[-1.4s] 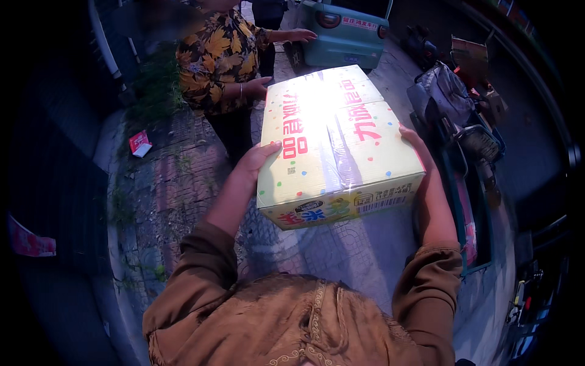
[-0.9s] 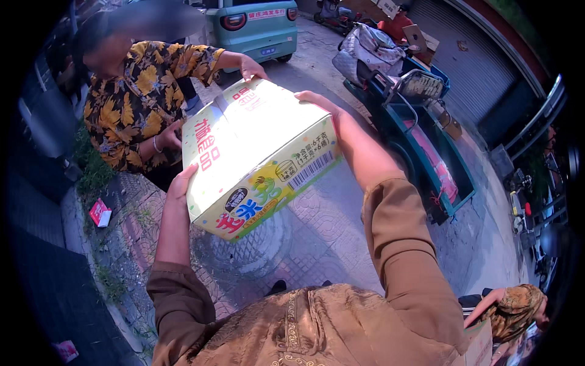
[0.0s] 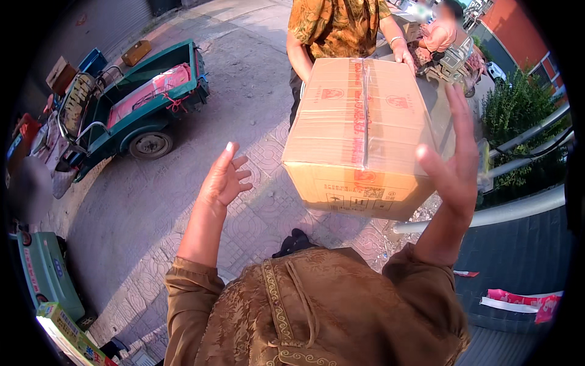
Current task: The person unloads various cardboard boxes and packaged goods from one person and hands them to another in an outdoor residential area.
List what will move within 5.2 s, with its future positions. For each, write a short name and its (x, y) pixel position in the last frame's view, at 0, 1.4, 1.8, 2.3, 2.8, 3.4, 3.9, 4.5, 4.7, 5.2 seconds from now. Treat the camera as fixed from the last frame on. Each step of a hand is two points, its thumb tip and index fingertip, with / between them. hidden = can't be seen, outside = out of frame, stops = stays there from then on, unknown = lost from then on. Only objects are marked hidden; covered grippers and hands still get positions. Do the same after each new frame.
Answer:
brown carton with red-printed tape: (359, 133) (113, 345) outside outside outside (87, 353) hidden hidden hidden hidden
square brown carton with clear tape: hidden hidden hidden hidden hidden (304, 204) (408, 146) (220, 296) (128, 321) outside
left hand: (228, 145)/(237, 151) (124, 347)/(111, 324) outside/(135, 364) outside outside (139, 266)/(155, 248) (337, 103)/(351, 115) (169, 232)/(204, 193) (134, 296)/(146, 264) outside/(135, 363)
right hand: (417, 150)/(443, 91) (117, 298)/(101, 261) (102, 325)/(89, 308) (91, 332)/(91, 331) (84, 332)/(90, 332) (147, 312)/(99, 278) (454, 147)/(442, 126) (384, 279)/(373, 108) (161, 294)/(148, 189) (103, 349)/(93, 331)

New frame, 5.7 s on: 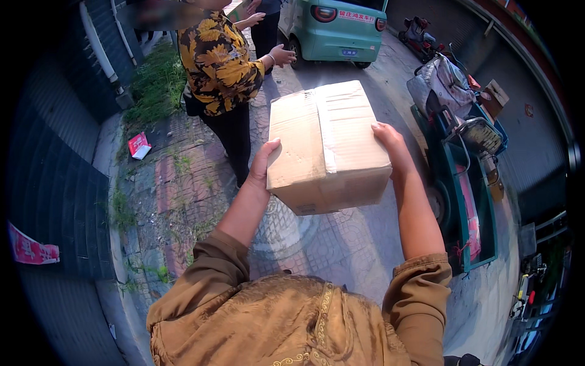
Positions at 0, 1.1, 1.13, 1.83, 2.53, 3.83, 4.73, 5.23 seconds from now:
square brown carton with clear tape: (326, 146) (393, 151) (393, 151) hidden hidden hidden hidden hidden
white carton with blue edges: hidden hidden hidden hidden hidden hidden outside (463, 312)
brown carton with dark print: hidden hidden hidden hidden hidden hidden (431, 356) (413, 273)
left hand: (278, 141)/(294, 139) (287, 126)/(293, 135) (305, 136)/(308, 149) (437, 362)/(426, 357) unknown
right hand: (375, 125)/(372, 124) (387, 177)/(405, 153) (397, 196)/(416, 171) outside outside unknown

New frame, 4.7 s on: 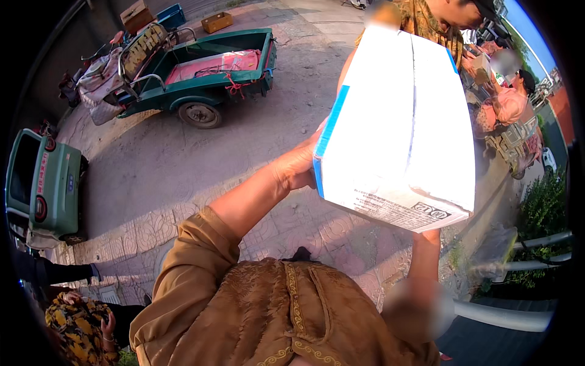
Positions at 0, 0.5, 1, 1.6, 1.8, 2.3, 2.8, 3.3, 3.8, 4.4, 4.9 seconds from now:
white carton with blue edges: (400, 128) (134, 198) (60, 303) (57, 303) (61, 301) (39, 268) hidden hidden hidden hidden hidden
brown carton with dark print: (305, 146) (185, 190) (102, 307) (67, 314) (73, 293) (60, 276) hidden hidden hidden hidden hidden
small narrow brown box: hidden hidden hidden hidden hidden (481, 105) (481, 105) (481, 105) (481, 105) (412, 213) (220, 185)
left hand: (331, 132)/(336, 135) (145, 223)/(161, 196) (91, 306)/(97, 288) (83, 325)/(89, 313) (81, 331)/(87, 320) (135, 220)/(152, 224) (339, 123)/(330, 135) (376, 131)/(361, 143) (405, 165)/(384, 175) (401, 218)/(404, 199) (166, 246)/(179, 213)
right hand: (432, 195)/(420, 177) (275, 171)/(263, 162) (98, 240)/(102, 243) (67, 268)/(74, 276) (65, 269)/(72, 278) (156, 234)/(153, 203) (488, 203)/(479, 194) (491, 205)/(483, 198) (511, 194)/(516, 192) (444, 247)/(441, 221) (216, 209)/(208, 191)

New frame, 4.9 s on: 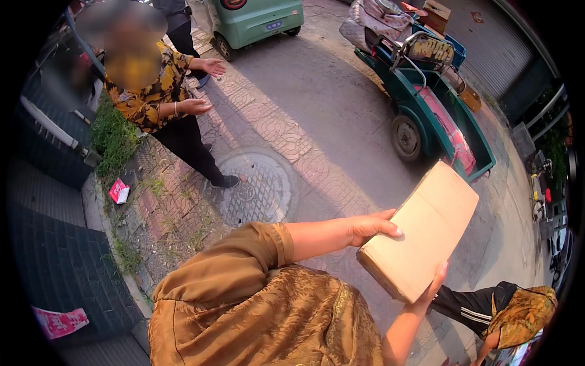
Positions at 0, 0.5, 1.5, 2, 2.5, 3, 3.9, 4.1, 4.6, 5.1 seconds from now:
small narrow brown box: (420, 231) (227, 88) (296, 57) hidden hidden hidden hidden hidden hidden hidden
white carton with green checkered trim: hidden hidden hidden hidden hidden hidden (372, 170) (302, 113) (245, 97) (250, 81)
left hand: (401, 233)/(410, 218) (225, 106)/(238, 105) (310, 110)/(305, 130) (460, 316)/(443, 305) (450, 363)/(434, 351) (451, 360)/(444, 351) (343, 175)/(347, 179) (264, 122)/(273, 128) (199, 102)/(209, 105) (197, 125)/(205, 140)
right hand: (445, 267)/(442, 244) (269, 75)/(265, 86) (384, 187)/(395, 173) outside unknown

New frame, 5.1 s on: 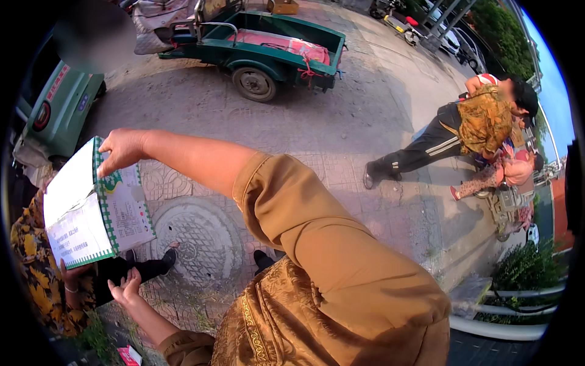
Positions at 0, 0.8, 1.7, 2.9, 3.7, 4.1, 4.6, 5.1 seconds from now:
red, white and blue Dayao carton: hidden (506, 184) (476, 183) (74, 288) (82, 242) (83, 216) (134, 227) (440, 225)
long brown carton with black lettering: hidden hidden hidden hidden hidden (501, 177) (501, 177) (493, 197)
left hand: (109, 276)/(125, 276) (410, 156)/(393, 163) (460, 179)/(449, 185) (91, 292)/(90, 271) (81, 290)/(88, 271) (106, 224)/(119, 218) (436, 186)/(413, 185) (453, 200)/(443, 192)
right hand: (103, 179)/(106, 156) (478, 215)/(474, 211) (484, 211)/(482, 211) (92, 177)/(94, 170) (70, 205)/(73, 198) (189, 241)/(167, 210) (501, 210)/(510, 202) (468, 227)/(461, 216)

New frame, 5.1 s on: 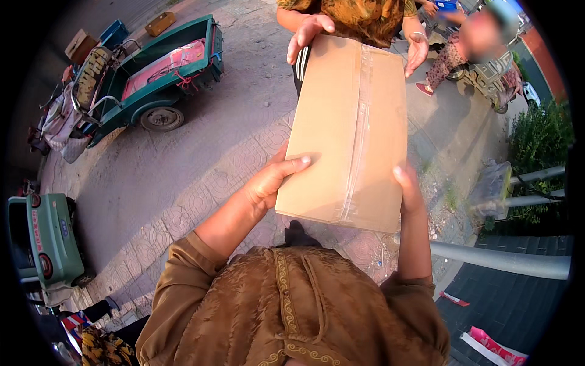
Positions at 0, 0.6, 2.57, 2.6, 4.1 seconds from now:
long brown carton with black lettering: (347, 133) (93, 284) (93, 328) (93, 325) (80, 347)
blue shoebox: (445, 5) (445, 5) (445, 5) (445, 5) (346, 146)
left hand: (310, 159)/(315, 141) (120, 263)/(127, 243) (108, 339)/(107, 328) (108, 339)/(107, 328) (320, 176)/(309, 140)
right hand: (395, 168)/(385, 148) (134, 205)/(139, 202) (76, 298)/(86, 302) (76, 298)/(86, 302) (378, 201)/(380, 184)

